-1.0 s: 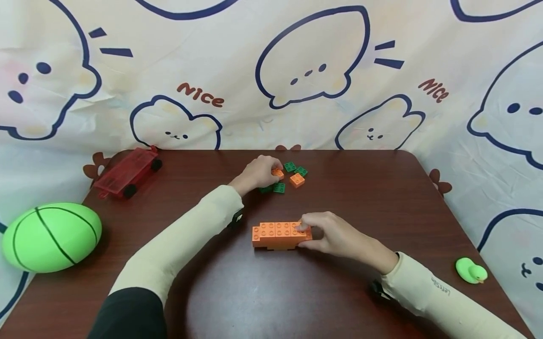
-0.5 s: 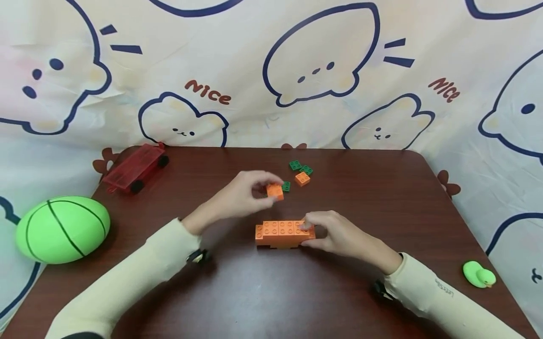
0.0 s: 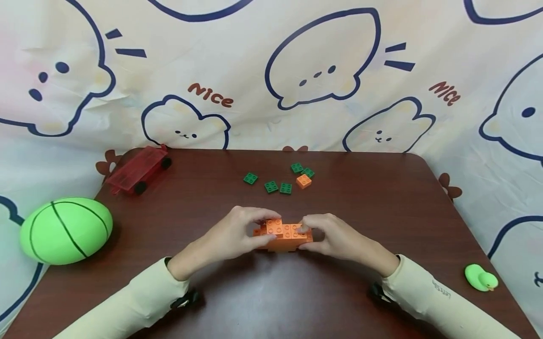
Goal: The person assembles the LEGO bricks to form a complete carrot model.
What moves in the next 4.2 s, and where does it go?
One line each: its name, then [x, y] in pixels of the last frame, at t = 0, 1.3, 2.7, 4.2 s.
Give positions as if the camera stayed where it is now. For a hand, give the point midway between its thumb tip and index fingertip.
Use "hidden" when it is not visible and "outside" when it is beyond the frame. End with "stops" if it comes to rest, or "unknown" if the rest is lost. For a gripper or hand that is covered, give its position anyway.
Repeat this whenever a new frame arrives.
left hand: [274, 229] [275, 229] [275, 232] [268, 241]

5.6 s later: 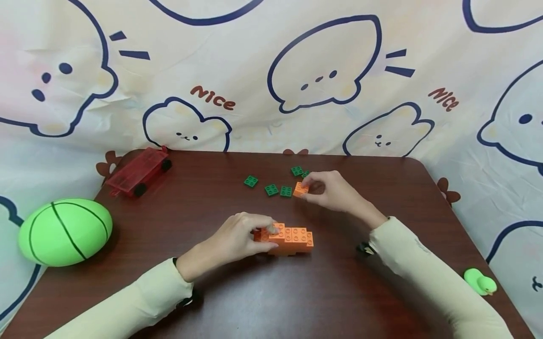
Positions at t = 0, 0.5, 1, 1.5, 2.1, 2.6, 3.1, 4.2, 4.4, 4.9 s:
small orange square brick: [301, 190] [295, 231] stops
right hand: [297, 195] [292, 240] [291, 245] [291, 243] [290, 245] [289, 244] [291, 242] [292, 246] [292, 247] [289, 223]

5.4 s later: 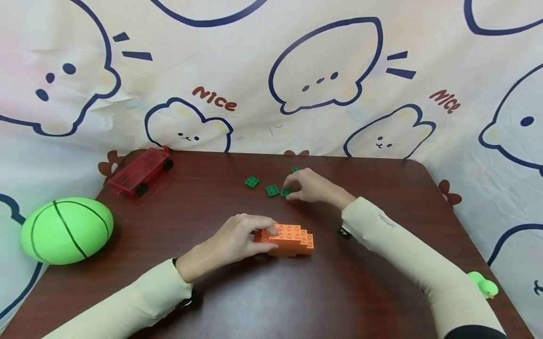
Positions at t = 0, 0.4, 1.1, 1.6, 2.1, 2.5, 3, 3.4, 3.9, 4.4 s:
green square plate: [286, 192] [286, 193] [305, 228] [302, 229] stops
left hand: [272, 242] [271, 243] [270, 242] [270, 242] [270, 243] [270, 242] [271, 242] [271, 242] [271, 242] [267, 210]
right hand: [280, 194] [276, 194] [298, 236] [299, 243] [294, 241] stops

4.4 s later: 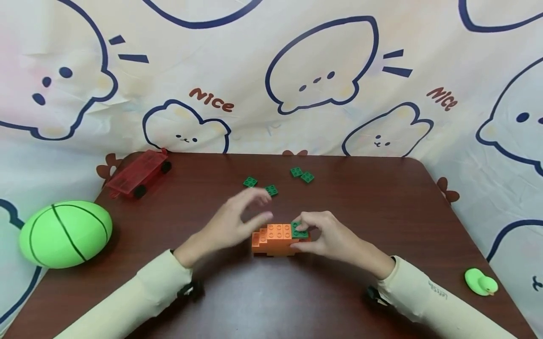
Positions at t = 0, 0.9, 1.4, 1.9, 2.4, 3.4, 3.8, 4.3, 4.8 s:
green square plate: [250, 182] [249, 185] [261, 202] [268, 228] stops
left hand: [265, 211] [247, 187] [259, 205] [267, 231] [266, 233] [268, 233] [270, 235] stops
right hand: [290, 242] [292, 242] [291, 242] [290, 241] [291, 241] [289, 241] [290, 242] [300, 202] [300, 180]

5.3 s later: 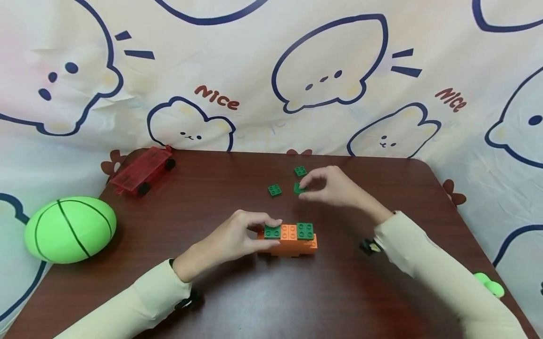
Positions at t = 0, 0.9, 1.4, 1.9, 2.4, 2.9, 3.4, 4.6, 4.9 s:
green square plate: [300, 188] [289, 229] stops
right hand: [294, 195] [286, 239] [286, 237] [285, 237] [288, 239] [288, 241] [287, 243] [294, 172] [294, 177]

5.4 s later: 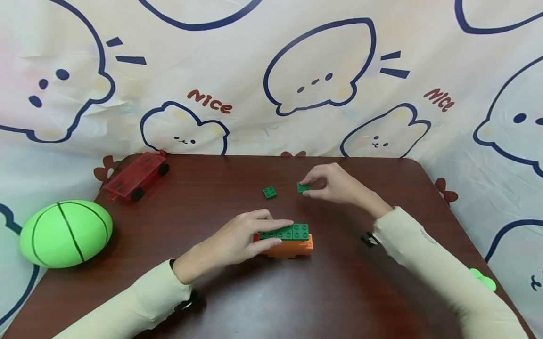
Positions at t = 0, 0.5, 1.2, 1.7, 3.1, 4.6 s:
green square plate: [303, 187] [310, 225] [309, 227] [309, 229] [307, 227] hidden
green square plate: [269, 192] [269, 192] [269, 192] [269, 192] [269, 192] [260, 229]
left hand: [281, 234] [283, 235] [283, 235] [283, 236] [280, 224] [259, 234]
right hand: [297, 191] [304, 229] [304, 238] [302, 239] [291, 237] [278, 239]

